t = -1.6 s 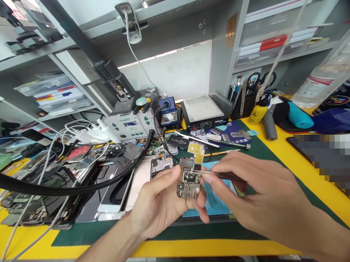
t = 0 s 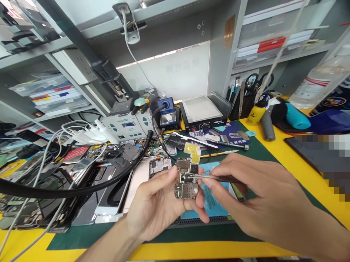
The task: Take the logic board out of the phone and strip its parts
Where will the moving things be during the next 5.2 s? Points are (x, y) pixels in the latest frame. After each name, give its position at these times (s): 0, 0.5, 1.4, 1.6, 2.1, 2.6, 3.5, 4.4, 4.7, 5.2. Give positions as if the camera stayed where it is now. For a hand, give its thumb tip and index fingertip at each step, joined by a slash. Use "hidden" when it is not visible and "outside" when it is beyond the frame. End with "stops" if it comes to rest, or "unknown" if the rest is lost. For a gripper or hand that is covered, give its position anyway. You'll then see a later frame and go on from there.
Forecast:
phone logic board with yellow tab: (188, 178) (188, 178) (188, 179) (188, 179) (189, 179) (189, 179) (189, 180) (188, 180) (187, 180) (177, 174)
left hand: (177, 165)/(207, 174) (177, 165)/(207, 174) (179, 167)/(207, 176) (178, 167)/(207, 176) (179, 167)/(207, 177) (179, 166)/(207, 174) (181, 170)/(205, 175) (184, 172)/(196, 176) (185, 173)/(195, 175) (166, 161)/(193, 166)
right hand: (213, 182)/(214, 188) (213, 179)/(215, 183) (213, 180)/(214, 184) (212, 179)/(214, 183) (213, 177)/(214, 181) (213, 177)/(215, 183) (212, 179)/(213, 183) (213, 180)/(215, 184) (211, 177)/(213, 183) (213, 175)/(217, 184)

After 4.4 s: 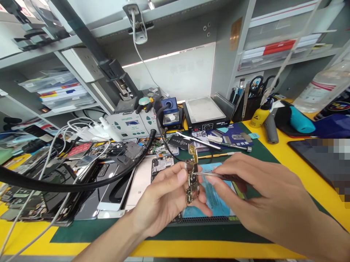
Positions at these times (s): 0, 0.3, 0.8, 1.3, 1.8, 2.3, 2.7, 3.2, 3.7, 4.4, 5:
phone logic board with yellow tab: (192, 179) (192, 178) (181, 172) (180, 175) (181, 182) (183, 176) (183, 177) (187, 180) (187, 180) (197, 181) (198, 189)
metal tweezers: (220, 176) (220, 176) (227, 173) (231, 177) (228, 181) (227, 175) (230, 175) (228, 177) (229, 179) (237, 159) (237, 154)
left hand: (189, 170)/(200, 175) (190, 171)/(199, 174) (171, 160)/(198, 165) (170, 159)/(199, 165) (173, 163)/(201, 176) (178, 180)/(182, 163) (180, 188)/(178, 165) (183, 192)/(181, 165) (183, 195)/(178, 162) (204, 193)/(200, 175) (205, 205)/(195, 184)
right hand: (217, 180)/(219, 183) (215, 177)/(217, 183) (218, 175)/(221, 184) (216, 178)/(219, 185) (214, 183)/(214, 191) (214, 172)/(216, 183) (215, 173)/(217, 183) (212, 178)/(216, 186) (213, 182)/(218, 190) (224, 159)/(227, 172) (223, 154)/(231, 168)

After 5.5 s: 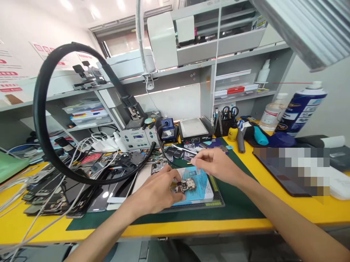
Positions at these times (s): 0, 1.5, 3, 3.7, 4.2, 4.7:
metal tweezers: (200, 159) (195, 169) hidden hidden hidden hidden
left hand: (184, 198)/(180, 185) (150, 191)/(151, 206) (62, 244)/(68, 238) (66, 229)/(71, 225) (59, 233)/(61, 231) (63, 233)/(67, 229)
right hand: (191, 162)/(197, 170) (187, 171)/(192, 180) (78, 220)/(77, 214) (76, 191)/(78, 186) (78, 186)/(80, 182) (89, 189)/(91, 183)

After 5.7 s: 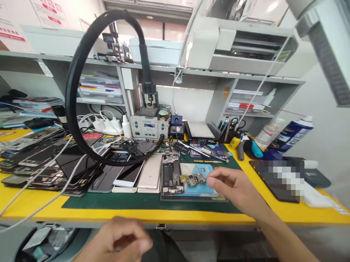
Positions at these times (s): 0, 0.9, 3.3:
metal tweezers: (219, 180) (220, 235) hidden
right hand: (206, 179)/(208, 186) (223, 229)/(221, 250) unknown

